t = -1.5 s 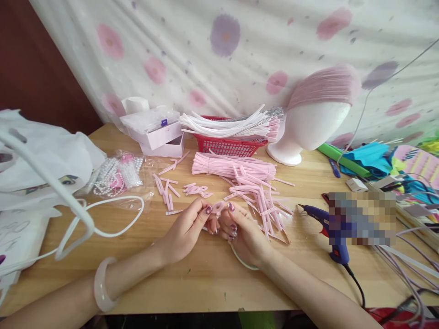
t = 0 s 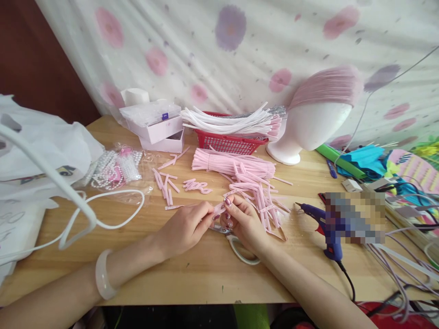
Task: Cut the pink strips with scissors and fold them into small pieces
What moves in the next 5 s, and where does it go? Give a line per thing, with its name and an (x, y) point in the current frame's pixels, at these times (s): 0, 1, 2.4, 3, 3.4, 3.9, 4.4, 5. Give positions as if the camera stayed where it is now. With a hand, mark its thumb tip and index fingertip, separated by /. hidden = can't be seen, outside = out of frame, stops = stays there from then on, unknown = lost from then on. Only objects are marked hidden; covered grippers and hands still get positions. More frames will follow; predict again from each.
short pink fuzzy strip: (219, 209) (218, 213) (217, 215) (212, 221) (206, 223) (212, 222) (211, 211) (217, 209)
left hand: (211, 215)/(210, 224) (217, 217)/(212, 223) (207, 218)/(211, 218) (209, 223)/(205, 234) (205, 222)/(201, 232) (210, 222)/(207, 235) (210, 214)/(201, 224) (215, 208)/(214, 221)
right hand: (225, 202)/(228, 212) (222, 203)/(224, 215) (218, 218)/(217, 227) (216, 223)/(221, 237) (213, 233)/(214, 243) (214, 223)/(214, 234) (213, 216)/(215, 227) (223, 203)/(227, 212)

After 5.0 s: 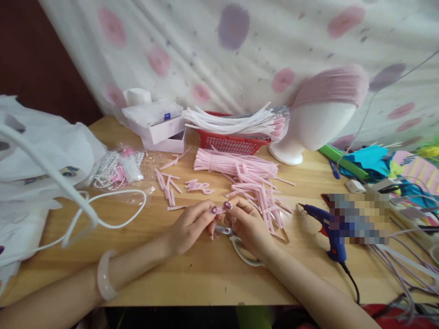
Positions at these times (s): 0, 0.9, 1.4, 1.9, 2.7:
short pink fuzzy strip: (220, 210) (223, 207) (221, 207) (223, 207) (196, 183)
left hand: (218, 209)/(218, 222) (222, 207)/(219, 218) (219, 207)/(217, 218) (221, 207)/(218, 217) (199, 187)/(193, 194)
right hand: (227, 204)/(230, 213) (233, 201)/(230, 221) (230, 203)/(223, 222) (230, 203)/(226, 220) (243, 187)/(243, 194)

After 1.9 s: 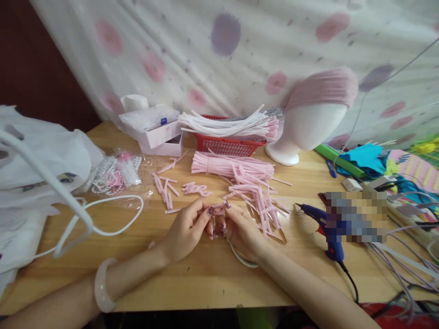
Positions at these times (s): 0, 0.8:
short pink fuzzy strip: (219, 208) (192, 186)
left hand: (217, 208)/(214, 219) (195, 190)/(190, 196)
right hand: (225, 205)/(222, 222) (238, 188)/(239, 196)

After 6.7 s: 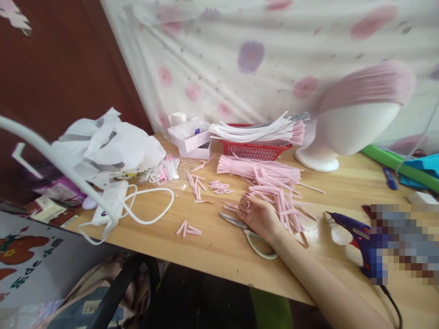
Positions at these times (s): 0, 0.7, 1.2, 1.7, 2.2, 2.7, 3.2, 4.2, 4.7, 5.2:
short pink fuzzy strip: (194, 230) (192, 226) (214, 210) (232, 206) (229, 209) (233, 212) (229, 215) (228, 211) (227, 214) (228, 216)
right hand: (244, 196)/(249, 204) (196, 226)/(201, 228) (217, 213)/(217, 213) (234, 206)/(237, 207) (233, 212)/(231, 216) (236, 218)/(234, 220) (233, 217)/(232, 220) (230, 220)/(234, 227) (230, 218)/(231, 224) (231, 218)/(231, 224)

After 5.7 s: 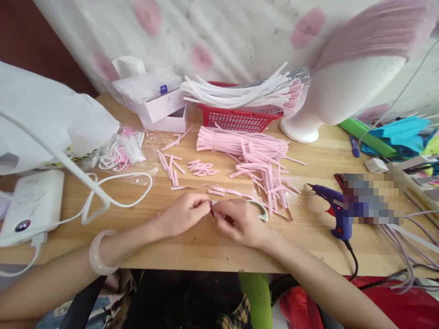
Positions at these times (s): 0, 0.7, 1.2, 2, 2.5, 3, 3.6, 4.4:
short pink fuzzy strip: (211, 207) (212, 193) (216, 191) (220, 192) (223, 191) (224, 194) (224, 192) (222, 195)
left hand: (211, 204)/(201, 214) (207, 195)/(198, 208) (212, 197)/(207, 211) (215, 195)/(210, 209) (217, 197)/(215, 213) (221, 195)/(211, 213) (215, 198)/(215, 213) (212, 204)/(215, 217)
right hand: (216, 218)/(221, 226) (216, 195)/(217, 206) (222, 190)/(225, 203) (224, 187)/(228, 195) (228, 185)/(232, 189) (224, 195)/(229, 196) (227, 190)/(231, 193) (220, 198)/(223, 200)

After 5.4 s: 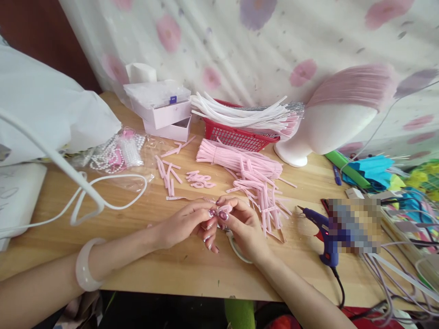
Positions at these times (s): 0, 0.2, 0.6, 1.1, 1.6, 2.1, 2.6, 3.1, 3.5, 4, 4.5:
short pink fuzzy strip: (224, 209) (223, 212) (224, 214) (225, 213) (224, 212) (219, 206) (217, 208) (217, 204) (192, 182) hidden hidden
short pink fuzzy strip: (150, 226) (150, 226) (150, 226) (150, 226) (150, 226) (150, 226) (150, 226) (150, 226) (150, 226) (149, 237) hidden
left hand: (218, 217)/(208, 227) (216, 215)/(206, 225) (217, 217)/(209, 235) (212, 222)/(206, 234) (212, 217)/(207, 231) (202, 210)/(206, 220) (207, 213)/(208, 222) (207, 206)/(210, 211) (185, 182)/(186, 188) (152, 228)/(148, 223) unknown
right hand: (221, 215)/(224, 214) (223, 216)/(225, 216) (223, 215)/(231, 217) (221, 208)/(226, 219) (221, 209)/(225, 218) (229, 206)/(228, 205) (222, 207)/(223, 213) (224, 202)/(222, 209) (229, 196)/(228, 202) (240, 188)/(239, 203) (222, 205)/(220, 218)

